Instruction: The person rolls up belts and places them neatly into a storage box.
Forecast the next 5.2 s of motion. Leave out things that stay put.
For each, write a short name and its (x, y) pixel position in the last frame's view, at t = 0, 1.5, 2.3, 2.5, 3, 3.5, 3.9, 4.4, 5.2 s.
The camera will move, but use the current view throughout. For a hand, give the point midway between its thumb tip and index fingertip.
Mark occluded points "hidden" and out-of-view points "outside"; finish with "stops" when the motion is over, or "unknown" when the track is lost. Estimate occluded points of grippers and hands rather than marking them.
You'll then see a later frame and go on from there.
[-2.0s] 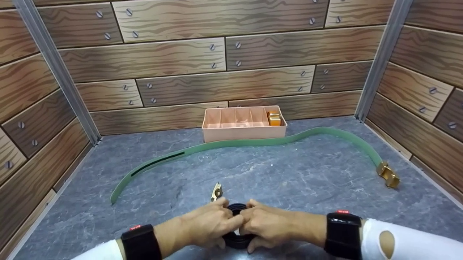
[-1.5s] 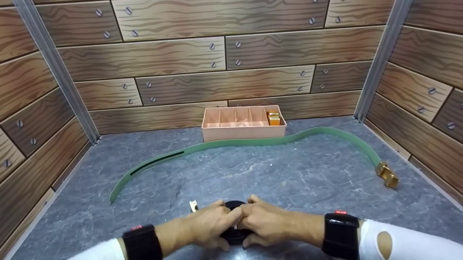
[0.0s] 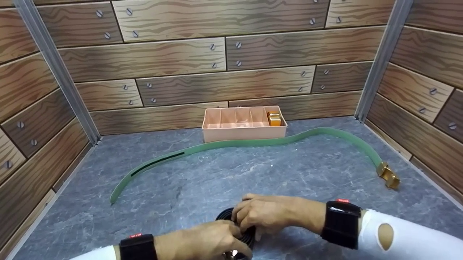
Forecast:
black belt with gold buckle: (237, 230) (223, 138) (258, 101) (258, 103) (253, 111) (252, 113) (253, 114) (253, 117) (256, 118)
left hand: (249, 258) (231, 135) (197, 170) (180, 179) (180, 187) (183, 192) (182, 192) (183, 194) (149, 177)
right hand: (255, 238) (237, 145) (269, 102) (268, 103) (260, 112) (258, 118) (260, 120) (261, 123) (287, 118)

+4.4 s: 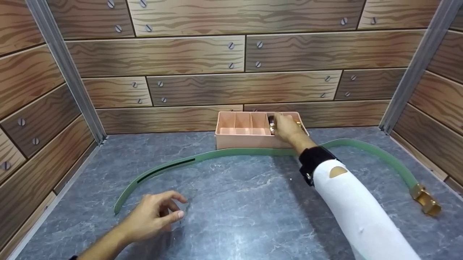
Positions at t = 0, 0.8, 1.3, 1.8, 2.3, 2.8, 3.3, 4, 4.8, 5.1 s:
green belt with gold buckle: (271, 152) (271, 152) (274, 152) (271, 151) (275, 151) (275, 150) (276, 151) (282, 151) (284, 152) (286, 152)
left hand: (194, 210) (156, 185) (144, 195) unknown
right hand: (280, 131) (310, 128) unknown

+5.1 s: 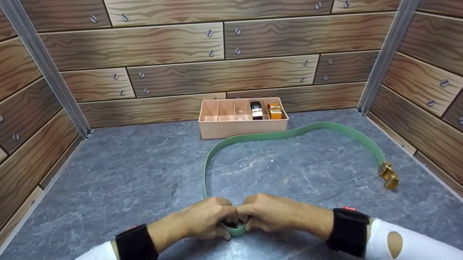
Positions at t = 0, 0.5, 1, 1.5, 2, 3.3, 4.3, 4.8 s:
green belt with gold buckle: (268, 136) (268, 136) (269, 136) (269, 136) (274, 136) (288, 154) (277, 136) (279, 136)
left hand: (240, 231) (231, 225) (237, 224) (240, 223) (221, 216) (224, 201) (221, 211) (227, 216)
right hand: (252, 226) (248, 217) (242, 209) (221, 191) (239, 189) (219, 207) (225, 217) (229, 220)

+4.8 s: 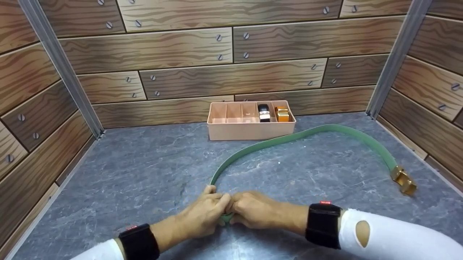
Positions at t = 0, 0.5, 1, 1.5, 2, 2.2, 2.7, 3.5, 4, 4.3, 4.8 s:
green belt with gold buckle: (286, 138) (286, 141) (287, 141) (289, 142) (290, 142) (290, 142) (292, 144) (292, 148) stops
left hand: (234, 216) (240, 221) (237, 223) (238, 225) (239, 230) (238, 229) (239, 230) (243, 231) (244, 228) (242, 226) (241, 225)
right hand: (236, 220) (239, 222) (242, 224) (242, 224) (243, 226) (245, 226) (248, 228) (253, 229) (247, 226) stops

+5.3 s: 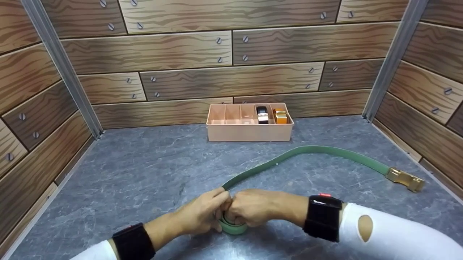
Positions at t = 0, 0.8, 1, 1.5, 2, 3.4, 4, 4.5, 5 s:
green belt with gold buckle: (292, 152) (291, 151) (291, 150) (292, 150) (293, 150) (296, 154) (295, 159) stops
left hand: (230, 220) (233, 217) (235, 216) (237, 225) (237, 230) (239, 228) (239, 231) stops
right hand: (248, 221) (254, 230) (249, 239) (251, 232) (249, 233) (247, 230) (250, 231) stops

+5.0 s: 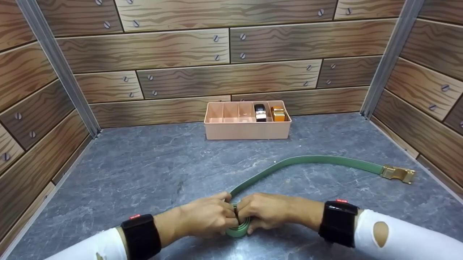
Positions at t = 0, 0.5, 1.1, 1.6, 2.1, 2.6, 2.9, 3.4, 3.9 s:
green belt with gold buckle: (293, 160) (292, 163) (290, 166) (285, 168) (276, 168) (266, 170) (263, 173) (255, 175) (249, 181)

